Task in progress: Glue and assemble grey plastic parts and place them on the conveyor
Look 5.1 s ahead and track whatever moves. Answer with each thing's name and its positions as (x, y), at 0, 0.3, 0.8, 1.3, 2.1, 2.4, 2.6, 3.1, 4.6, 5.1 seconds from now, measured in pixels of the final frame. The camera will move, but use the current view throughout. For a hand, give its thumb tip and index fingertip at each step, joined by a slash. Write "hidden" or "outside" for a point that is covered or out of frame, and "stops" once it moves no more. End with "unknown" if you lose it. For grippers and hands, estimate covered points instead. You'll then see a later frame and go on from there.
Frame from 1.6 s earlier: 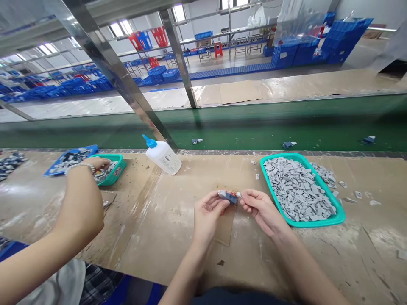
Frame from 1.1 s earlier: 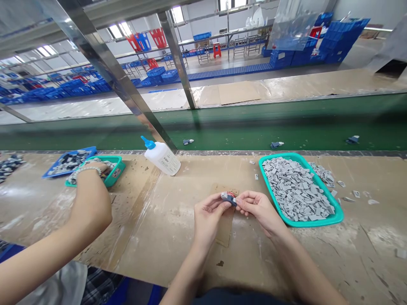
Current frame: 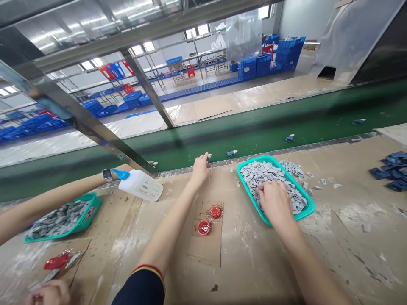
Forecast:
blue-grey plastic part: (209, 157) (201, 160) (182, 167) (148, 180) (148, 180) (148, 180) (148, 180) (148, 180) hidden hidden
blue-grey plastic part: (232, 153) (227, 153) (211, 161) (145, 229) (144, 241) (152, 240) (157, 241) (176, 237) hidden (154, 168)
blue-grey plastic part: (290, 137) (290, 137) (290, 137) (290, 137) (290, 137) (290, 137) (290, 137) (290, 137) (216, 153) (163, 211)
small grey plastic piece: hidden hidden hidden (226, 208) (214, 214) (215, 214) (214, 216) (215, 224) hidden hidden
small grey plastic piece: hidden hidden hidden hidden hidden hidden hidden hidden (233, 200) (215, 212)
left hand: (206, 164)/(210, 154) (221, 153)/(223, 147) (214, 159)/(218, 153) (179, 215)/(178, 204) (194, 228)/(186, 222) (201, 227)/(193, 220) (207, 226)/(200, 220) (215, 228)/(209, 220) (216, 156)/(218, 153) (182, 211)/(174, 201)
right hand: (259, 189)/(259, 191) (263, 187)/(258, 182) (250, 189)/(248, 191) (226, 204)/(228, 207) (212, 216)/(218, 216) (216, 214)/(219, 215) (215, 217)/(218, 218) (214, 225)/(220, 226) (235, 199)/(236, 199) (214, 213)/(219, 214)

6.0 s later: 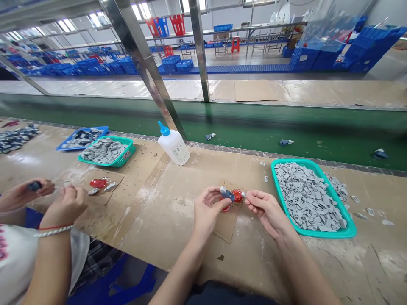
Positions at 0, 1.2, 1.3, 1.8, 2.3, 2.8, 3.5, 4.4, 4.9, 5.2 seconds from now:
white glue bottle with blue nozzle: (174, 146) (174, 146) (174, 146) (174, 146) (174, 146) (174, 146) (193, 152) (210, 161) stops
blue-grey plastic part: (227, 194) (235, 161) (232, 152) (231, 143) (229, 134) stops
blue-grey plastic part: (286, 142) (286, 142) (286, 142) (256, 133) (248, 140) (199, 190) (204, 189) stops
small grey plastic piece: hidden hidden hidden hidden (264, 182) (252, 205) hidden hidden hidden hidden
left hand: (231, 201)/(222, 191) (232, 165)/(233, 156) (229, 156)/(232, 148) (248, 134)/(249, 131) (243, 146)/(246, 139) (200, 195)/(199, 187) (193, 158)/(188, 145) (206, 166)/(222, 164) (205, 165)/(220, 163) (202, 163)/(219, 162)
right hand: (246, 195)/(245, 197) (286, 182)/(284, 180) (286, 183)/(284, 181) (288, 178)/(285, 179) (265, 184)/(265, 191) (252, 203)/(255, 212) (265, 217)/(269, 212) (273, 213)/(270, 211) (269, 207)/(259, 205) (269, 203)/(265, 207)

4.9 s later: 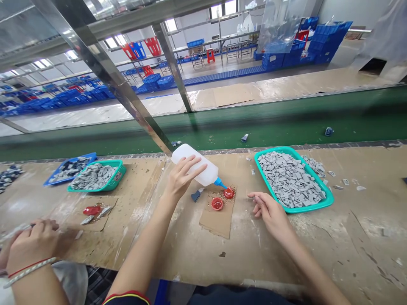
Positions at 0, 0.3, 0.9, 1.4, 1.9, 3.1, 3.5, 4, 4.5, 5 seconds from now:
white glue bottle with blue nozzle: (196, 166) (197, 166) (171, 166) (165, 166) stops
blue-grey plastic part: (245, 137) (245, 137) (245, 137) (245, 137) (214, 139) (223, 186) (227, 186) (237, 177) (218, 144) (207, 140)
blue-grey plastic part: (329, 131) (329, 131) (329, 131) (329, 131) (329, 131) (329, 131) (329, 131) (329, 131) (329, 131) (233, 131)
left hand: (192, 170)/(206, 166) (189, 169)/(205, 165) (182, 171)/(167, 160) (177, 170)/(168, 165) (217, 142)/(214, 141) (226, 192)/(217, 185) (233, 196)/(223, 191) (239, 195)/(233, 180) (215, 152)/(219, 144) (234, 137)/(231, 133)
right hand: (256, 197)/(249, 198) (254, 194)/(253, 198) (237, 186)/(238, 188) (231, 187)/(233, 190) (236, 184)/(235, 188) (239, 188)/(239, 191) (235, 191)/(236, 195) (239, 186)/(239, 191) (271, 167)/(270, 165) (244, 179)/(243, 180)

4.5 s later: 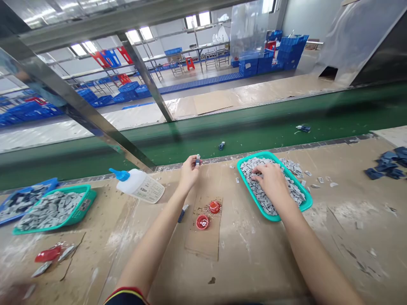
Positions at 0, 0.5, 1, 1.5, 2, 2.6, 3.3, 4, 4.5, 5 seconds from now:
blue-grey plastic part: (197, 160) (184, 160) (162, 159) (162, 159) (162, 159) (162, 159) (162, 159) (162, 159) hidden hidden
blue-grey plastic part: (221, 146) (213, 146) (194, 165) (176, 212) (194, 215) (205, 211) (201, 177) (166, 203) (150, 216) (181, 163)
small grey plastic piece: hidden (225, 195) (216, 207) (215, 208) (214, 213) hidden hidden hidden hidden hidden
left hand: (198, 166)/(201, 157) (216, 147)/(213, 143) (200, 165)/(203, 159) (189, 212)/(188, 203) (208, 215)/(205, 203) (220, 220)/(218, 202) (201, 182)/(201, 170) (188, 199)/(184, 189) (188, 206)/(183, 195) (196, 165)/(198, 156)
right hand: (255, 176)/(254, 174) (227, 195)/(228, 195) (216, 206)/(218, 209) (216, 208)/(219, 210) (215, 212)/(218, 214) (215, 212)/(221, 209) (259, 184)/(261, 184) (218, 205)/(219, 206) (215, 208)/(219, 210) (220, 204)/(221, 206)

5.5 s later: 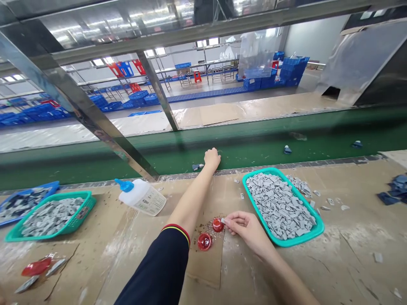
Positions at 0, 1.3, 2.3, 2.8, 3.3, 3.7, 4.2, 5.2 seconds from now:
blue-grey plastic part: hidden (220, 234) (219, 213) (208, 182) (209, 171) (211, 163) stops
blue-grey plastic part: (287, 149) (287, 149) (287, 149) (287, 149) (287, 149) (237, 156) (211, 252) (169, 259)
small grey plastic piece: (223, 220) (227, 229) hidden hidden hidden hidden hidden hidden
left hand: (224, 156)/(219, 151) (222, 231)/(217, 216) (220, 216)/(214, 197) (208, 183)/(210, 174) (230, 156)/(228, 153) (235, 156)/(233, 153) (196, 202)/(195, 190) (188, 243)/(181, 232)
right hand: (226, 220)/(226, 223) (231, 233)/(230, 233) (255, 207)/(250, 206) (261, 200)/(256, 197) (262, 198)/(256, 197) (263, 200)/(259, 201) (270, 197)/(265, 197) (222, 231)/(224, 229)

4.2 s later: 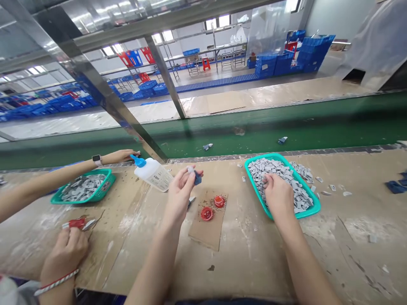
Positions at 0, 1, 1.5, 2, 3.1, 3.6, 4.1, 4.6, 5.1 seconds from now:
blue-grey plastic part: (195, 176) (168, 211) (184, 208) (195, 207) (208, 155) (201, 154) (193, 153) (183, 152) (183, 152)
blue-grey plastic part: (282, 140) (282, 140) (282, 140) (282, 140) (282, 140) (218, 143) (213, 146) (193, 196) (209, 198)
small grey plastic piece: hidden hidden hidden hidden hidden (234, 187) (219, 201) (224, 199) (221, 202)
left hand: (197, 175)/(196, 167) (190, 209)/(185, 202) (206, 210)/(199, 200) (214, 212)/(208, 200) (208, 159)/(211, 151) (222, 143)/(220, 142) (220, 147)/(222, 144) (206, 200)/(201, 194) (219, 205)/(211, 199)
right hand: (268, 178)/(263, 179) (220, 204)/(222, 203) (220, 206)/(219, 205) (219, 210)/(220, 211) (261, 180)/(263, 180) (235, 187)/(236, 187) (218, 200)/(222, 204) (226, 199)/(227, 201) (223, 202)/(224, 206)

